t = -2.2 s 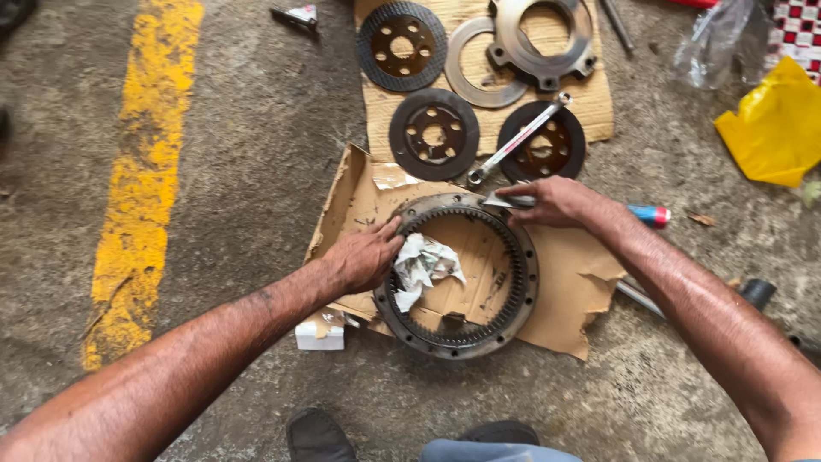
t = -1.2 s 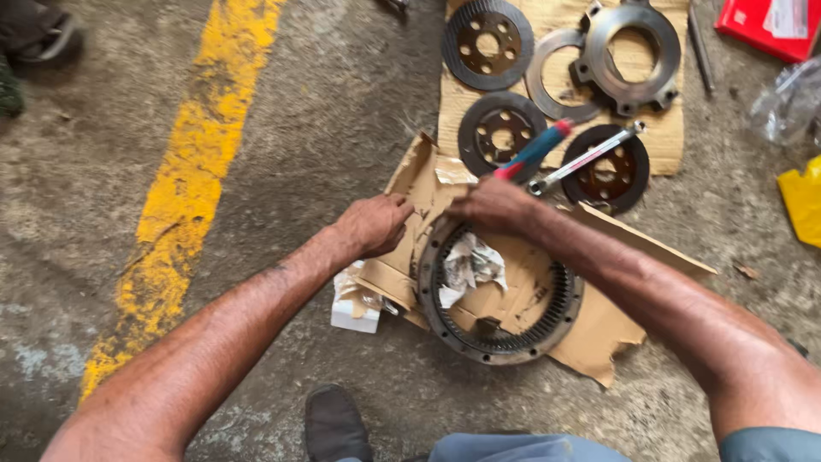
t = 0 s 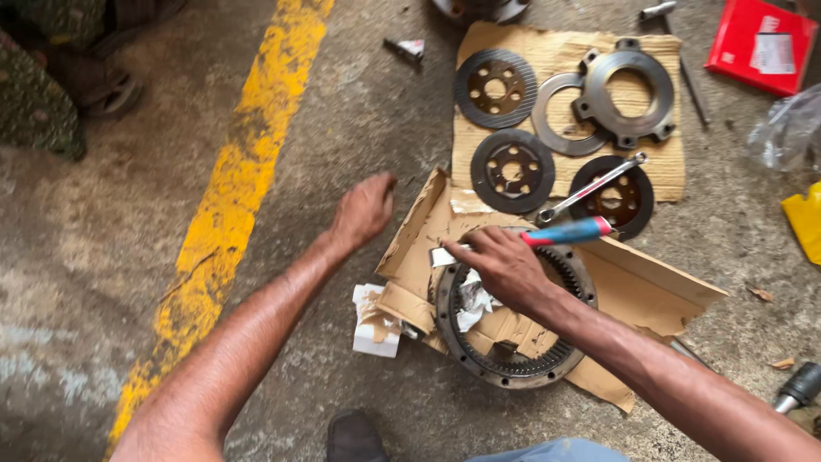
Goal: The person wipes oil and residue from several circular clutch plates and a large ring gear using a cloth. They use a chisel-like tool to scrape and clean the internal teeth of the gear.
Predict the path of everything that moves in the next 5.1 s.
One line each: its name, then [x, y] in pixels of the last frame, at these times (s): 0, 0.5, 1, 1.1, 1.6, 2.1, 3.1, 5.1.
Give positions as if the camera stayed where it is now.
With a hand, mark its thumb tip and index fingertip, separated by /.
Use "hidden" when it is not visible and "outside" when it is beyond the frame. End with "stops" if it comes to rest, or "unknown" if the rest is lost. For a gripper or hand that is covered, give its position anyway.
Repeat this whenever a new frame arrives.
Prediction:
chisel with blue and red handle: [526, 240] [542, 233] [459, 258] [455, 258] [559, 311] [644, 355] [641, 332] [641, 332]
large metal ring gear: [516, 308] [516, 308] [516, 308] [516, 308] [516, 308] [516, 308] [516, 308] [539, 298]
crumpled white cloth: [473, 299] [497, 285] [383, 206] [431, 172] [350, 185] [440, 223] [460, 264] [482, 289]
left hand: [388, 189]/[394, 180] [481, 280]/[479, 271] [445, 168]/[435, 168] [438, 162]/[433, 157] [358, 127]/[349, 136] [455, 183]/[457, 178] [440, 191]/[444, 183] [474, 227]/[479, 221]
right hand: [476, 254]/[445, 241] [517, 212]/[515, 195] [429, 202]/[426, 202] [422, 201]/[412, 204] [557, 249]/[553, 233] [604, 320]/[632, 291] [418, 284]/[414, 272] [469, 284]/[468, 274]

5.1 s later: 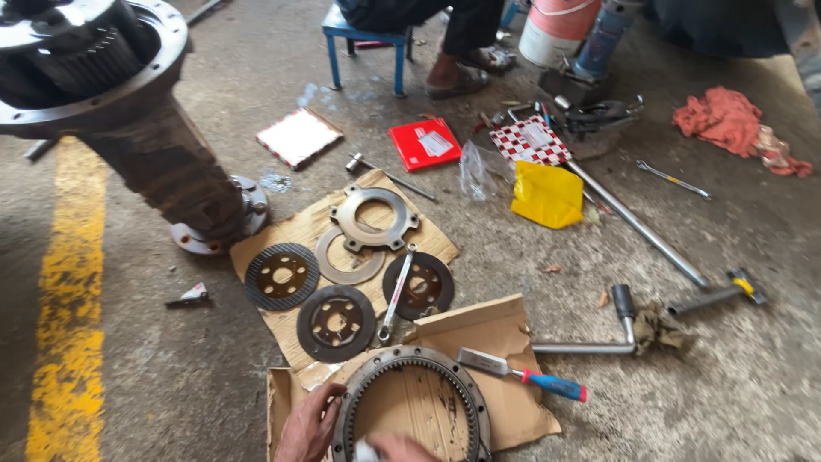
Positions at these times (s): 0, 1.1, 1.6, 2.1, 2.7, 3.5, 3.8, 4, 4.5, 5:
large metal ring gear: [412, 417] [360, 429] [367, 430] [372, 415] [384, 411] [370, 416] [366, 418] [371, 421] [366, 429] [369, 423]
crumpled white cloth: [367, 452] outside [415, 361] [382, 342] outside outside outside outside [479, 398] [465, 427]
left hand: [336, 400]/[339, 391] [310, 414]/[312, 410] [317, 417]/[319, 412] [325, 418]/[327, 412] [345, 407]/[349, 400] [344, 405]/[346, 398] [343, 397]/[344, 392] [340, 396]/[341, 389] [337, 398]/[338, 394] [340, 408]/[339, 404]
right hand: [365, 452]/[362, 442] outside [422, 363]/[425, 355] [408, 361]/[401, 353] outside outside outside outside [479, 392]/[475, 380] [456, 411]/[463, 395]

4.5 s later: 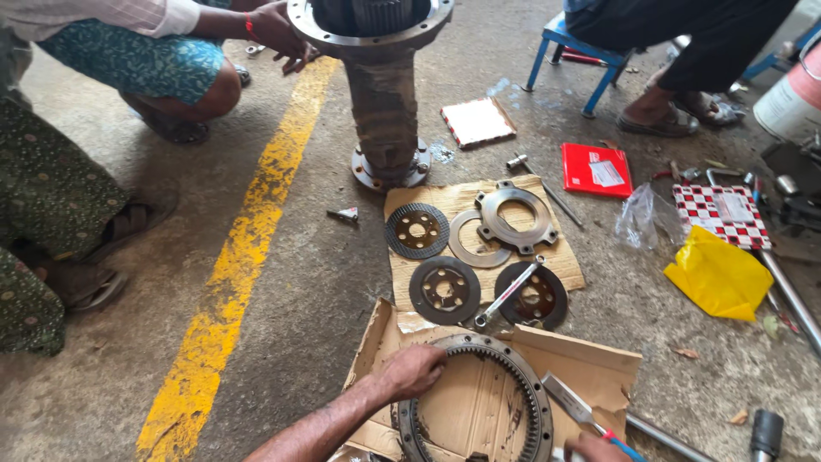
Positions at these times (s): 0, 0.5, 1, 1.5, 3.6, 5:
large metal ring gear: [472, 411] [478, 406] [480, 397] [464, 401] [457, 385] [483, 414]
crumpled white cloth: [561, 456] outside [525, 378] [427, 336] [508, 374] [517, 375]
left hand: [440, 368]/[440, 365] [438, 377]/[437, 373] [435, 374]/[431, 376] [414, 369]/[414, 372] [464, 350]/[470, 345] [465, 361]/[473, 358]
right hand: [563, 450]/[564, 436] [536, 451]/[549, 441] [529, 368]/[537, 357] [427, 358]/[421, 358] [516, 374]/[518, 369] [526, 377]/[526, 374]

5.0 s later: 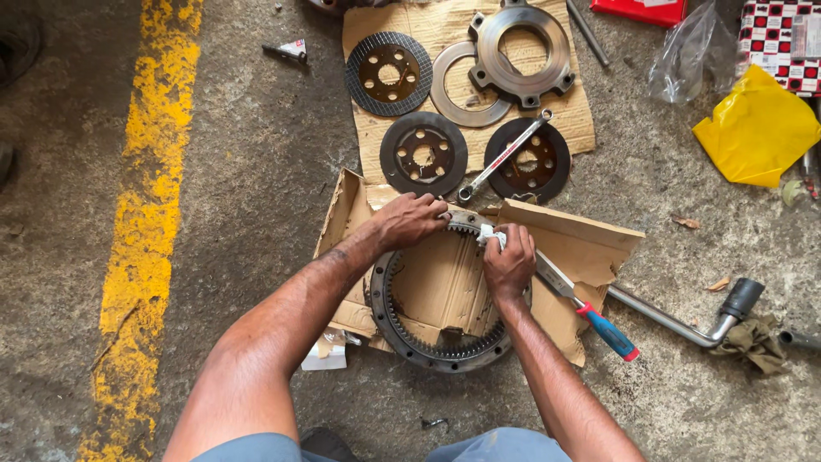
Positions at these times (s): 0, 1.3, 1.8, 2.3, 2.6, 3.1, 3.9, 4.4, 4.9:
large metal ring gear: [446, 289] [460, 282] [460, 282] [460, 282] [460, 282] [460, 282] [485, 275] [455, 274] [461, 280]
crumpled white cloth: [491, 236] [497, 231] [496, 240] [499, 236] [492, 213] [456, 208] [535, 365] [574, 300] [525, 307]
left hand: [436, 223]/[445, 220] [423, 175]/[432, 164] [444, 195]/[446, 156] [431, 218]/[430, 202] [411, 207]/[413, 192] [414, 205]/[414, 197] [456, 354]/[475, 326] [384, 336]/[404, 323] [425, 321]/[416, 305]
right hand: [500, 237]/[501, 234] [499, 236]/[500, 232] [493, 238]/[505, 224] [498, 232]/[502, 225] [491, 235]/[496, 216] [465, 239]/[451, 217] [521, 352]/[523, 343] [548, 283]/[549, 275] [494, 309]/[495, 292]

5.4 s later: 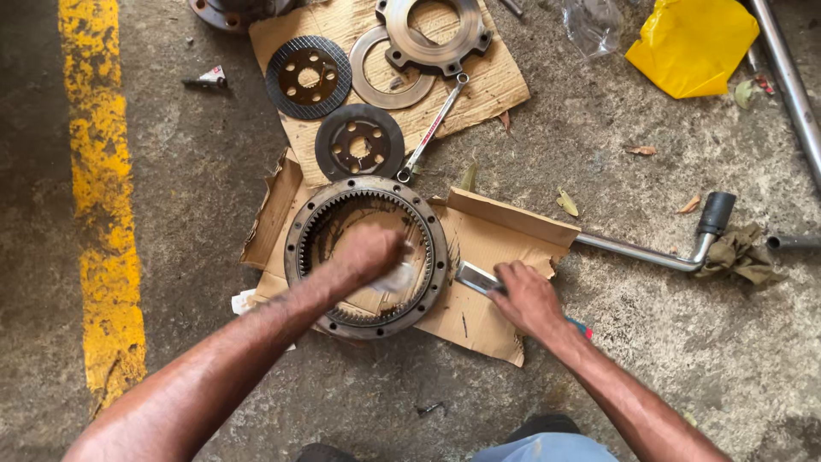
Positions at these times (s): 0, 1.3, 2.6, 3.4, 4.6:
chisel with blue and red handle: [523, 299] [496, 221] [489, 274] [477, 259] [512, 196]
crumpled white cloth: [395, 272] [442, 176] [358, 262] stops
left hand: [406, 248]/[396, 249] [412, 148]/[426, 173] [439, 243]/[419, 209] [446, 262]/[422, 222] [445, 262]/[422, 222]
right hand: [493, 291]/[499, 269] [457, 210]/[455, 185] [468, 250]/[451, 229] [458, 242]/[440, 223] [466, 205]/[462, 192]

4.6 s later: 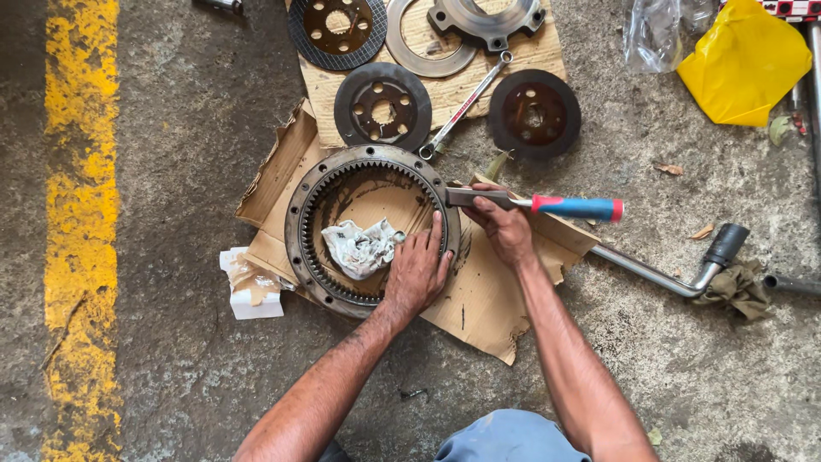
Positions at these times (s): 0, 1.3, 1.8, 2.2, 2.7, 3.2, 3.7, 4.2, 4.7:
chisel with blue and red handle: [534, 203] [485, 121] [499, 132] [436, 133] [497, 125] [523, 157] [519, 170] [562, 177] [567, 180]
left hand: [449, 255]/[434, 212] [452, 254]/[436, 210] [451, 253]/[436, 209] [451, 253]/[435, 208] [451, 251]/[435, 207] [446, 244]/[434, 205] [429, 225]/[437, 202] [447, 204]/[442, 200] [448, 186]/[434, 186]
right hand: [480, 200]/[477, 186] [461, 170]/[468, 167] [466, 174]/[471, 169] [448, 184]/[449, 179] [465, 170]/[469, 169] [480, 178]/[483, 176] [482, 181]/[480, 178] [510, 196]/[514, 195] [513, 198]/[516, 197]

